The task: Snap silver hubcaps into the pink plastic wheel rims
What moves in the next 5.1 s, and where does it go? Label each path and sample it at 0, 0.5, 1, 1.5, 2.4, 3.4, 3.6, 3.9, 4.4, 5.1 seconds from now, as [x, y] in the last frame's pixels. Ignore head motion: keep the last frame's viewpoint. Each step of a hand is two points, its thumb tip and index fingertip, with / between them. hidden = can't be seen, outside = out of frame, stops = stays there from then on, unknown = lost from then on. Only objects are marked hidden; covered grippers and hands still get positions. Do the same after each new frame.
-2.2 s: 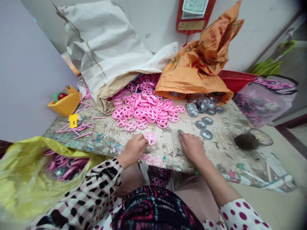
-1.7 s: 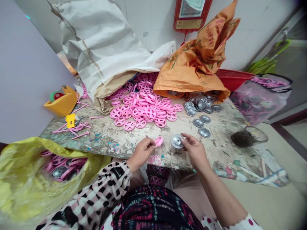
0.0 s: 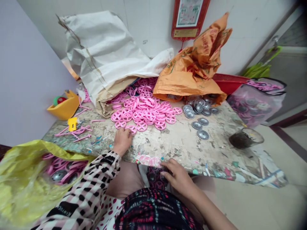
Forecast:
pink plastic wheel rim: [131, 129] [153, 136] [156, 135] [155, 134] [152, 134] [149, 140] [149, 140] [147, 140] [159, 159] [162, 165]
silver hubcap: hidden hidden hidden hidden hidden [194, 146] [192, 146] [197, 143] [162, 156] [164, 164]
pink plastic wheel rim: [141, 127] [152, 128] stops
silver hubcap: hidden hidden hidden [186, 130] [176, 136] stops
left hand: [131, 134]/[131, 133] [152, 142]/[154, 141] [155, 143]/[156, 141] [155, 143]/[155, 141] [154, 143]/[155, 141] [153, 143]/[154, 141] [153, 143]/[154, 141] [151, 142]/[152, 142] [160, 151]/[159, 150] [165, 159]/[161, 158]
right hand: [163, 172]/[159, 165] [164, 172]/[159, 166] [192, 130]/[191, 128] [187, 129]/[189, 123] [184, 119]/[186, 115] [191, 145]/[194, 140] [190, 149]/[191, 144] [199, 145]/[196, 143] [167, 155]/[166, 149] [166, 159]/[166, 155]

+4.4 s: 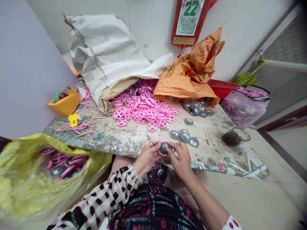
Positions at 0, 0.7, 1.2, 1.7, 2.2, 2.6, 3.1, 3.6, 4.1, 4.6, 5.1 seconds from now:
pink plastic wheel rim: [164, 148] [165, 155] hidden hidden hidden hidden hidden hidden hidden hidden hidden
silver hubcap: [164, 149] [165, 157] hidden hidden hidden hidden hidden hidden hidden hidden hidden
pink plastic wheel rim: [152, 127] [152, 127] [152, 127] [154, 130] [161, 139] [170, 145] [169, 152] [164, 172] hidden hidden hidden
silver hubcap: [194, 142] [194, 142] [194, 142] [194, 140] [200, 147] [171, 146] [169, 154] hidden hidden hidden hidden
pink plastic wheel rim: hidden hidden hidden hidden hidden hidden hidden hidden [162, 123] [162, 124] [159, 140]
left hand: [162, 144]/[161, 144] [167, 151]/[163, 152] [152, 137]/[154, 134] [153, 133]/[153, 133] [157, 137]/[156, 138] [168, 142]/[165, 142] [170, 149]/[165, 148] [163, 148]/[162, 144] [158, 139]/[160, 137] [160, 128]/[161, 128] [155, 141]/[154, 141]
right hand: [169, 148]/[168, 143] [167, 152]/[167, 149] [168, 166]/[164, 160] [192, 144]/[192, 139] [198, 143]/[201, 142] [172, 145]/[175, 146] [170, 150]/[171, 148] [173, 151]/[172, 147] [172, 141]/[169, 136] [175, 141]/[171, 136] [175, 141]/[172, 136]

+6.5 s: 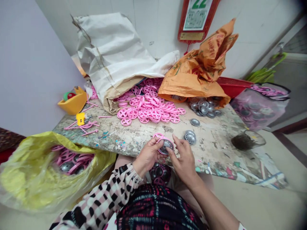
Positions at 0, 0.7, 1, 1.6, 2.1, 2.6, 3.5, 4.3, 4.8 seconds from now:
pink plastic wheel rim: [165, 145] [170, 158] [172, 157] hidden hidden hidden hidden hidden hidden
silver hubcap: [166, 147] [170, 158] [172, 157] hidden hidden hidden hidden hidden hidden
pink plastic wheel rim: [159, 137] [159, 137] [159, 137] [159, 138] [161, 136] [173, 148] [173, 156] hidden hidden
silver hubcap: [190, 137] [190, 137] [190, 137] [190, 137] [191, 135] [174, 148] [172, 157] hidden hidden
left hand: [165, 141]/[164, 141] [169, 149]/[166, 147] [164, 146]/[162, 144] [156, 145]/[159, 141] [160, 140]/[159, 141] [170, 145]/[168, 145] [174, 155]/[169, 152] [135, 123]/[137, 119] [161, 117]/[158, 110]
right hand: [170, 148]/[170, 137] [171, 157]/[171, 152] [175, 158]/[175, 154] [181, 157]/[177, 155] [190, 142]/[190, 138] [180, 145]/[177, 141] [175, 153]/[169, 152] [177, 154]/[175, 155] [178, 153]/[175, 154]

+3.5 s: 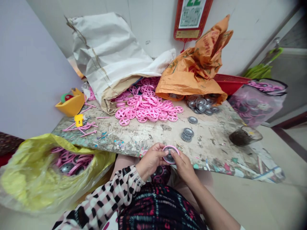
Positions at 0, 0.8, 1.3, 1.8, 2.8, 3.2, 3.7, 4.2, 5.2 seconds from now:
pink plastic wheel rim: hidden hidden hidden hidden [160, 140] [160, 141] [167, 140] [169, 153] [170, 150]
silver hubcap: [188, 132] [188, 132] [188, 132] [188, 132] [188, 132] [188, 132] [188, 132] [188, 132] [170, 152]
pink plastic wheel rim: hidden hidden hidden hidden [151, 141] [151, 141] [158, 140] stops
pink plastic wheel rim: hidden hidden hidden hidden [149, 131] [145, 130] [147, 135] [150, 141] [150, 141]
left hand: [171, 153]/[167, 150] [133, 123]/[135, 119] [159, 116]/[156, 110] [160, 128]/[159, 121] [149, 131]/[151, 125] [141, 125]/[142, 121] [159, 137]/[157, 130] [165, 151]/[164, 147] [170, 150]/[165, 147]
right hand: [172, 151]/[167, 150] [175, 153]/[173, 153] [176, 151]/[173, 152] [177, 152]/[174, 152] [178, 143]/[175, 145] [162, 141]/[159, 136] [170, 139]/[170, 135] [188, 135]/[188, 132] [175, 150]/[176, 142]

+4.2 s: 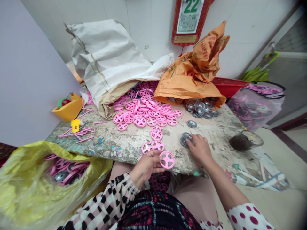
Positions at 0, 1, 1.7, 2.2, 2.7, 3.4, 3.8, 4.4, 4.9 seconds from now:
silver hubcap: [187, 137] [168, 159] [167, 160] [167, 160] hidden hidden hidden hidden hidden
pink plastic wheel rim: [157, 146] [157, 146] [157, 146] [157, 146] [158, 147] [166, 157] [164, 156] [169, 161] [169, 167]
silver hubcap: [185, 142] [185, 142] [185, 142] [185, 142] [185, 142] [187, 142] [165, 156] [169, 163] [168, 170]
left hand: [164, 158]/[162, 153] [168, 157]/[163, 154] [168, 159]/[164, 156] [167, 159]/[163, 155] [155, 151]/[157, 146] [162, 161]/[162, 155] [163, 161]/[158, 152] [165, 164]/[165, 158] [167, 169]/[168, 164]
right hand: [187, 140]/[187, 137] [173, 157]/[175, 149] [170, 161]/[169, 155] [170, 161]/[169, 154] [177, 163]/[174, 159] [190, 140]/[187, 137] [167, 153]/[165, 150] [170, 161]/[169, 157] [170, 165]/[167, 164]

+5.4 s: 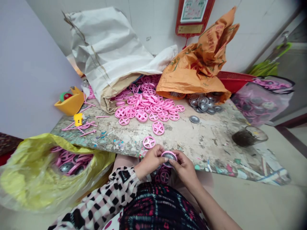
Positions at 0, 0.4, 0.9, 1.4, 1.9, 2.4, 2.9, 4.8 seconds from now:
pink plastic wheel rim: [149, 142] [150, 141] [155, 142] [153, 143] [162, 142] [168, 148] [171, 154] hidden
silver hubcap: [194, 119] [194, 119] [193, 118] [186, 126] [173, 141] [168, 149] [171, 156] hidden
left hand: [168, 160]/[165, 154] [151, 144]/[149, 135] [156, 146]/[154, 140] [153, 144]/[154, 142] [162, 139]/[162, 139] [169, 146]/[168, 145] [172, 149]/[170, 150] [163, 132]/[164, 124]
right hand: [171, 159]/[169, 154] [170, 165]/[166, 159] [192, 124]/[191, 121] [194, 125]/[194, 122] [178, 139]/[177, 135] [170, 148]/[170, 142] [172, 149]/[172, 147] [194, 97]/[200, 93]

